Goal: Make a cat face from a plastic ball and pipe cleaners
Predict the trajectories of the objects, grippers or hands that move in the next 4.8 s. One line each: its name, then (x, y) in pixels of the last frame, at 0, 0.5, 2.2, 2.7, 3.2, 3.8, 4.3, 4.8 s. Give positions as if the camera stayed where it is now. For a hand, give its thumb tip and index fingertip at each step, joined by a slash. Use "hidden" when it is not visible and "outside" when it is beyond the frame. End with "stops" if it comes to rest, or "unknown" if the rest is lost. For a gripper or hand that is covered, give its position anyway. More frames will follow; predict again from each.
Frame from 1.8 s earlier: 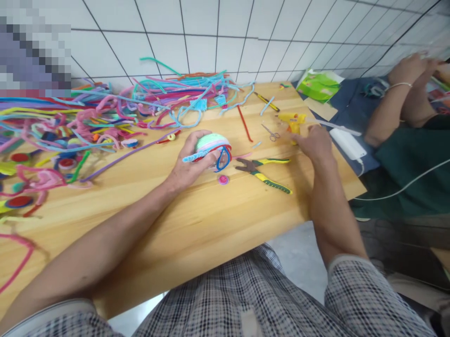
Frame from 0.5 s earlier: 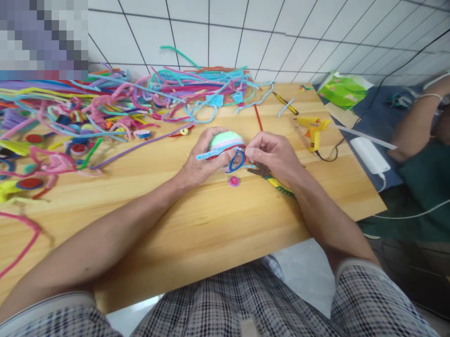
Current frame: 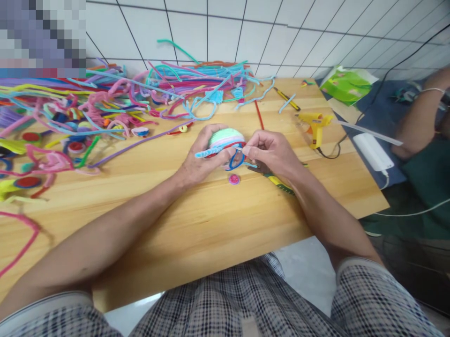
plastic ball cat face with pipe cleaner ears and glasses: (227, 147) (227, 147) (230, 144) (233, 142) (236, 140) (232, 141) (231, 141) (240, 137)
small metal scissors: (243, 149) (241, 150) (251, 146) (253, 144) (257, 142) (252, 143) (272, 129) (272, 128)
left hand: (231, 152)/(227, 130) (233, 152)/(226, 130) (215, 144)/(223, 127) (202, 150)/(222, 120) (230, 165)/(221, 123) (237, 154)/(223, 130) (237, 153)/(221, 129) (214, 130)/(221, 115)
right hand: (233, 151)/(250, 154) (233, 152)/(250, 154) (240, 143)/(253, 147) (243, 139)/(258, 146) (246, 137)/(260, 144) (241, 138)/(255, 146) (263, 128)/(268, 128) (233, 155)/(239, 120)

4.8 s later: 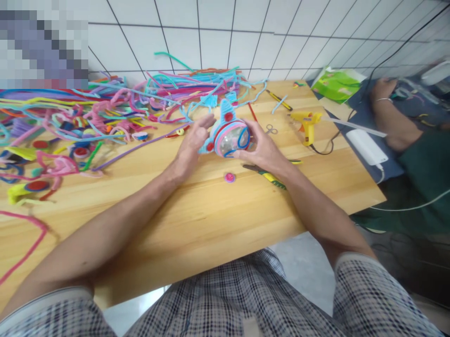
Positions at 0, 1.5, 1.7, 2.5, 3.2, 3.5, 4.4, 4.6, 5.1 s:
plastic ball cat face with pipe cleaner ears and glasses: (233, 137) (205, 120) (209, 122) (211, 130) (213, 142) stops
short pale pink pipe cleaner piece: hidden (281, 51) (276, 67) (259, 111) stops
left hand: (206, 130)/(214, 117) (213, 126)/(199, 116) (217, 128)/(202, 117) (218, 137)/(207, 124) (221, 156)/(208, 129) (217, 153)/(204, 130) (224, 167)/(202, 130) (222, 161)/(201, 131) (223, 162)/(201, 132)
right hand: (228, 154)/(232, 121) (282, 64)/(289, 64) unknown

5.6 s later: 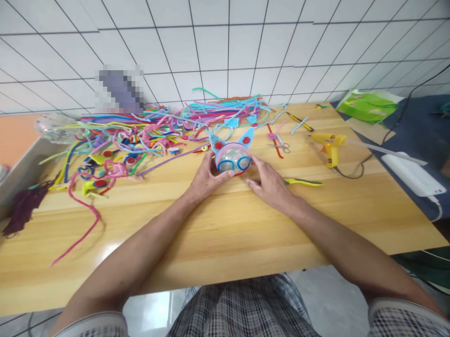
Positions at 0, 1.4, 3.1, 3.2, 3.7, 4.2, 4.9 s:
plastic ball cat face with pipe cleaner ears and glasses: (233, 159) (236, 167) (235, 162) (234, 161) (233, 161) (208, 140) (244, 164)
pliers with yellow-green handles: (285, 182) (285, 182) (285, 182) (285, 182) (284, 189) (249, 175) (241, 153)
left hand: (237, 173)/(226, 151) (227, 164)/(220, 159) (237, 176)/(223, 152) (237, 175)/(223, 153) (235, 176)/(223, 157) (211, 153)/(197, 135) (241, 182)/(232, 155)
right hand: (247, 180)/(244, 155) (249, 182)/(248, 158) (251, 180)/(252, 153) (265, 177)/(259, 160) (283, 185)/(279, 185) (251, 171)/(250, 162) unknown

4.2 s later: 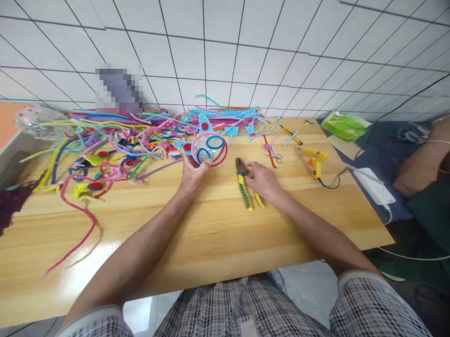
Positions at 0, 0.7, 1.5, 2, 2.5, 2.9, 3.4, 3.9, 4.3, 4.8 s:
plastic ball cat face with pipe cleaner ears and glasses: (210, 148) (245, 173) (246, 174) (243, 177) (235, 160) stops
pliers with yellow-green handles: (245, 181) (234, 167) stops
left hand: (214, 162)/(198, 141) (242, 191)/(232, 163) (245, 190)/(234, 163) (232, 190)/(231, 174) (233, 180)/(223, 153) (240, 174)/(227, 159) (237, 176)/(227, 157) (236, 174)/(230, 153) stops

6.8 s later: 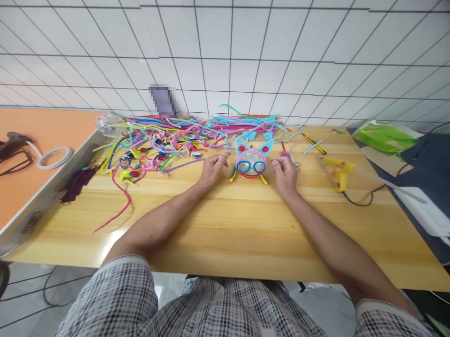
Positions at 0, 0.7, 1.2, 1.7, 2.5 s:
left hand: (229, 151)/(225, 169) (230, 151)/(226, 168) (219, 117)/(215, 137) (211, 131)/(213, 130) (209, 130)/(210, 130)

